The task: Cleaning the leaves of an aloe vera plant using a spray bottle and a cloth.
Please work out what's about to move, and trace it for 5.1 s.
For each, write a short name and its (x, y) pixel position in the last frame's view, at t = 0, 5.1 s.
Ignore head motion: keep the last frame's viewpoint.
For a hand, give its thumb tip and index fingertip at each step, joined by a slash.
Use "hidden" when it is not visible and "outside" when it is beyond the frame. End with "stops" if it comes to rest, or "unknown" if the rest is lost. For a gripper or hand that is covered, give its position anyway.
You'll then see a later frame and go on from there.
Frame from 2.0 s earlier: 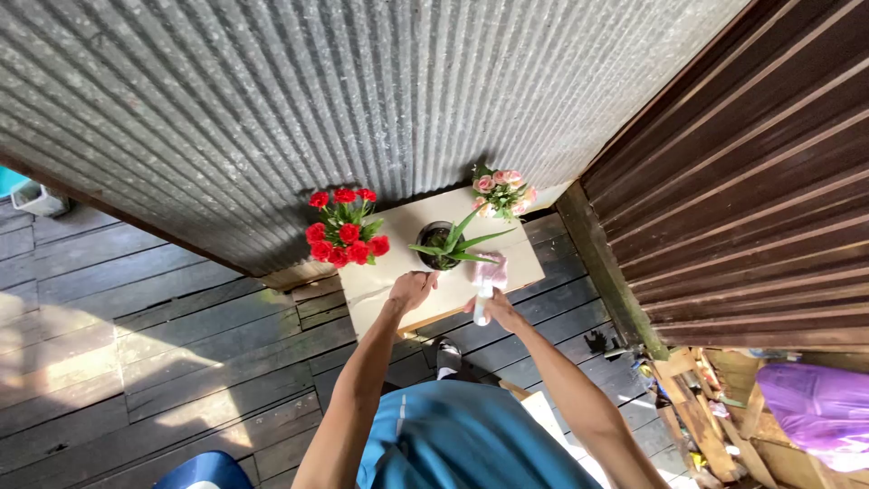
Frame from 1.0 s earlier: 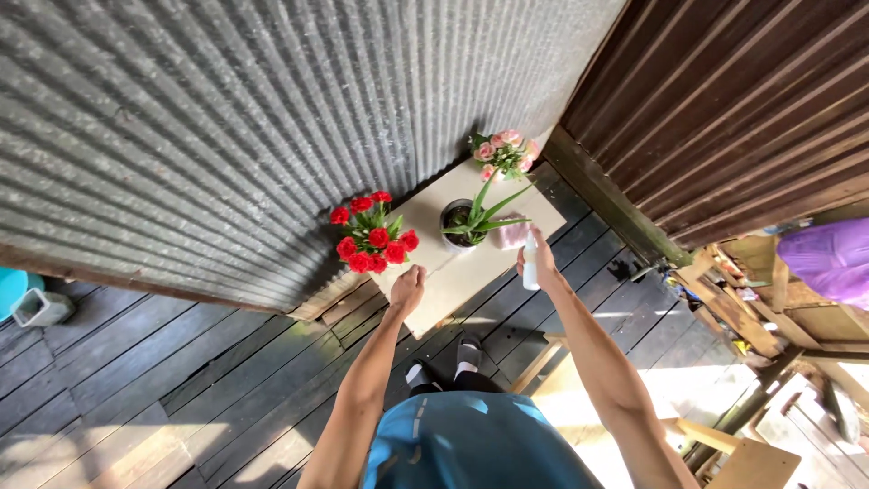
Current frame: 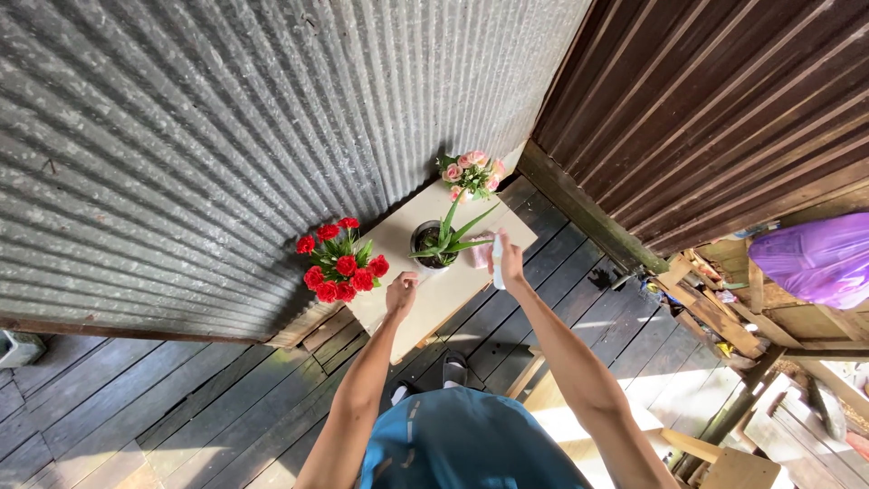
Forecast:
white spray bottle: (498, 264) (494, 246)

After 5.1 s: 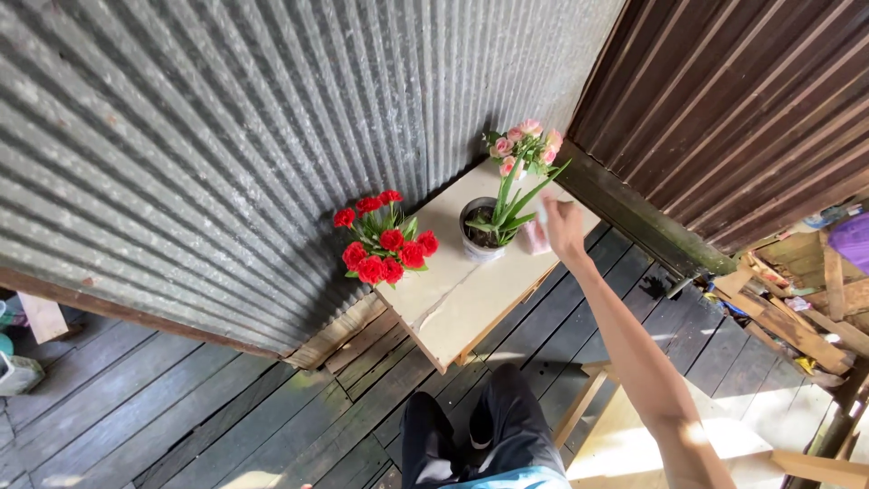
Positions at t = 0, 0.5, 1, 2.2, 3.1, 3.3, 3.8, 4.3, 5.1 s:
white spray bottle: (543, 221) (591, 177) (609, 178) (538, 190) (561, 167) (564, 181) (574, 171) (576, 159) (568, 178)
right hand: (540, 198)/(545, 236) (577, 146)/(583, 187) (576, 139)/(588, 183) (508, 152)/(513, 192) (535, 124)/(540, 164) (539, 141)/(540, 182) (543, 136)/(548, 177) (547, 116)/(555, 157) (530, 140)/(541, 180)

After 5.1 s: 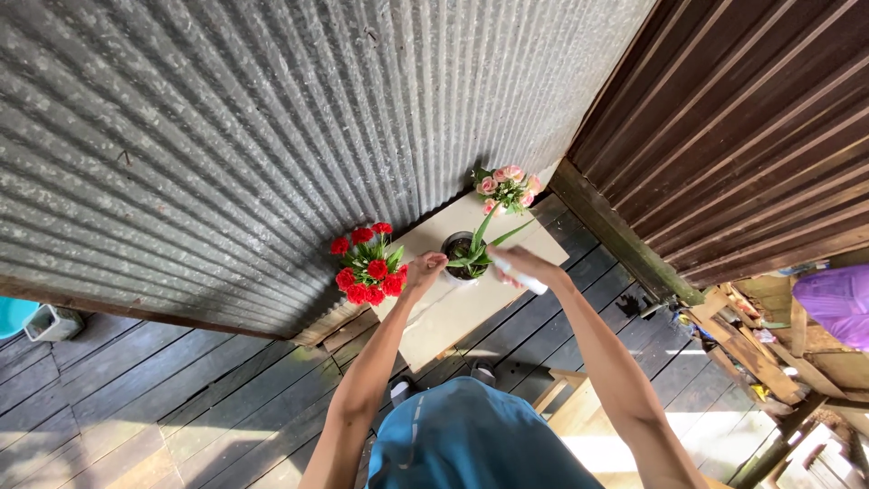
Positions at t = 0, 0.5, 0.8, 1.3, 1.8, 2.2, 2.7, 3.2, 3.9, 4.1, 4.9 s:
white spray bottle: (521, 276) (526, 277) (535, 254) (535, 256) (541, 259) (531, 276) (534, 267) (544, 266) (546, 252) (548, 254) (545, 263)
left hand: (450, 262)/(447, 259) (451, 266)/(449, 257) (451, 268)/(450, 259) (450, 265)/(449, 256) (450, 265)/(450, 256) (450, 262)/(448, 253) (453, 249)/(450, 242) (476, 255)/(476, 245) (460, 260)/(471, 255) (457, 255)/(467, 255) (439, 223)/(438, 217)
right hand: (493, 239)/(500, 271) (493, 245)/(504, 274) (520, 216)/(514, 244) (513, 224)/(514, 252) (521, 228)/(524, 258) (497, 241)/(512, 274) (509, 233)/(514, 265) (523, 226)/(524, 259) (526, 211)/(528, 250) (526, 209)/(528, 246) (506, 230)/(521, 260)

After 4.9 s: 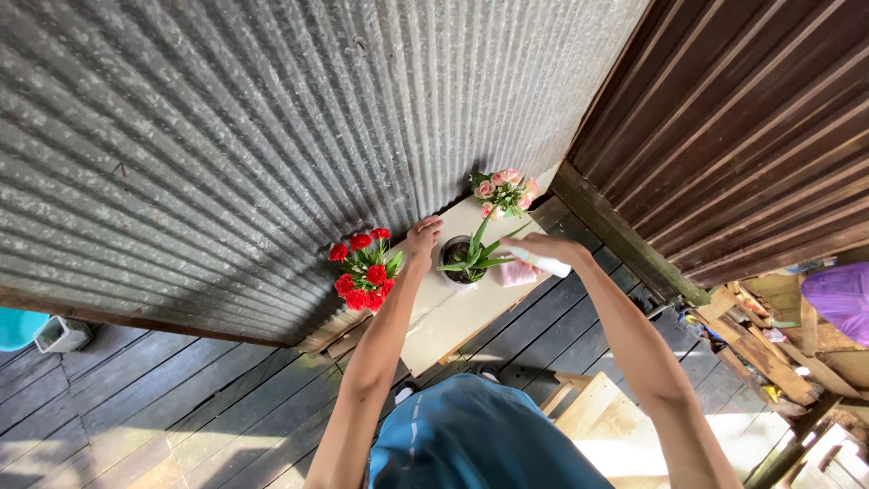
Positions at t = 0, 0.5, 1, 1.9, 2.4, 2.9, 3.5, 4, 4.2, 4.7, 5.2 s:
white spray bottle: (543, 262) (545, 264) (544, 259) (531, 257) (535, 256) (541, 253) (545, 244) (539, 240) (534, 259) (541, 261) (542, 257)
left hand: (439, 224)/(438, 218) (446, 228)/(444, 223) (456, 231)/(457, 224) (457, 230)/(460, 224) (458, 238)/(465, 234) (456, 252)/(467, 242) (444, 251)/(455, 237) (428, 242)/(430, 232) (430, 244)/(435, 232) (426, 250)/(431, 238) (454, 271)/(458, 253)
right hand: (504, 230)/(520, 259) (504, 231)/(519, 263) (507, 229)/(524, 256) (494, 228)/(510, 256) (498, 220)/(511, 249) (503, 228)/(519, 255) (516, 213)/(525, 242) (517, 206)/(521, 237) (501, 227)/(517, 256) (504, 230)/(520, 257) (512, 223)/(517, 253)

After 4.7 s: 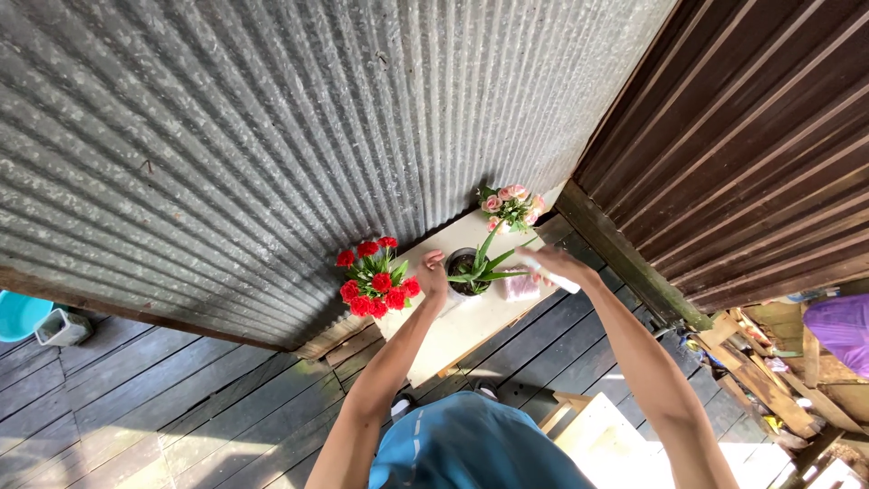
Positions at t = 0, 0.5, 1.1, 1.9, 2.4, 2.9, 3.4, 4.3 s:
white spray bottle: (554, 276) (556, 272) (533, 302) (521, 323) (528, 325) (532, 333) (543, 323) (527, 321)
left hand: (438, 260)/(443, 248) (465, 282)/(470, 264) (448, 264)/(439, 245) (439, 293)/(447, 282) (444, 315)/(455, 310) (464, 317)/(474, 307) (470, 310)/(476, 298) (469, 316)/(468, 291)
right hand: (518, 243)/(532, 271) (527, 236)/(530, 266) (508, 267)/(515, 298) (540, 289)/(521, 304) (539, 292)/(525, 310) (522, 297)/(519, 324) (529, 287)/(529, 315) (503, 285)/(506, 311)

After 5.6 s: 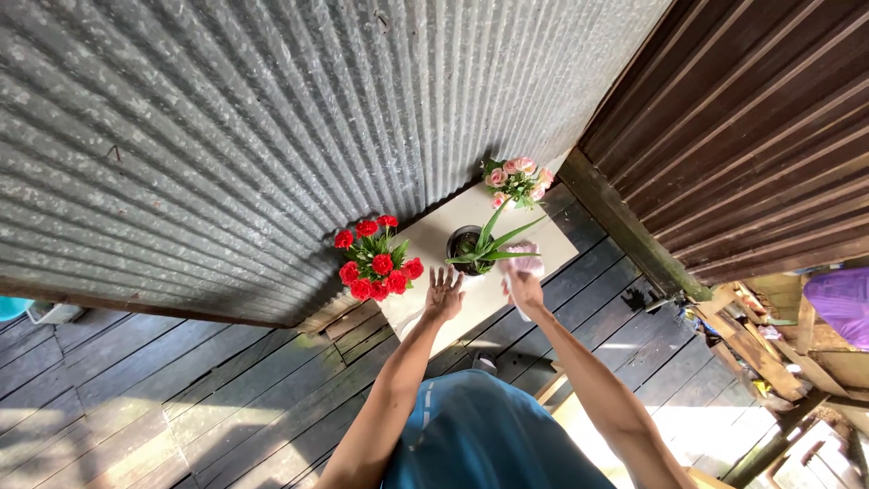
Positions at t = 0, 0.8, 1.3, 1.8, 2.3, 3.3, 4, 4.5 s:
white spray bottle: (520, 299) (511, 290) (508, 292) (510, 285) (564, 267) (569, 230) (573, 228) (581, 222)
left hand: (464, 291)/(462, 272) (450, 295)/(462, 271) (446, 292)/(460, 271) (455, 293)/(462, 270) (472, 290)/(473, 288) (481, 203)/(475, 207) (499, 198)/(500, 196) (507, 194)/(507, 191)
right hand: (502, 264)/(502, 291) (492, 266)/(498, 292) (491, 275)/(500, 298) (491, 261)/(495, 284) (532, 231)/(543, 261) (532, 192)/(542, 225) (549, 187)/(552, 219) (563, 172)/(556, 210)

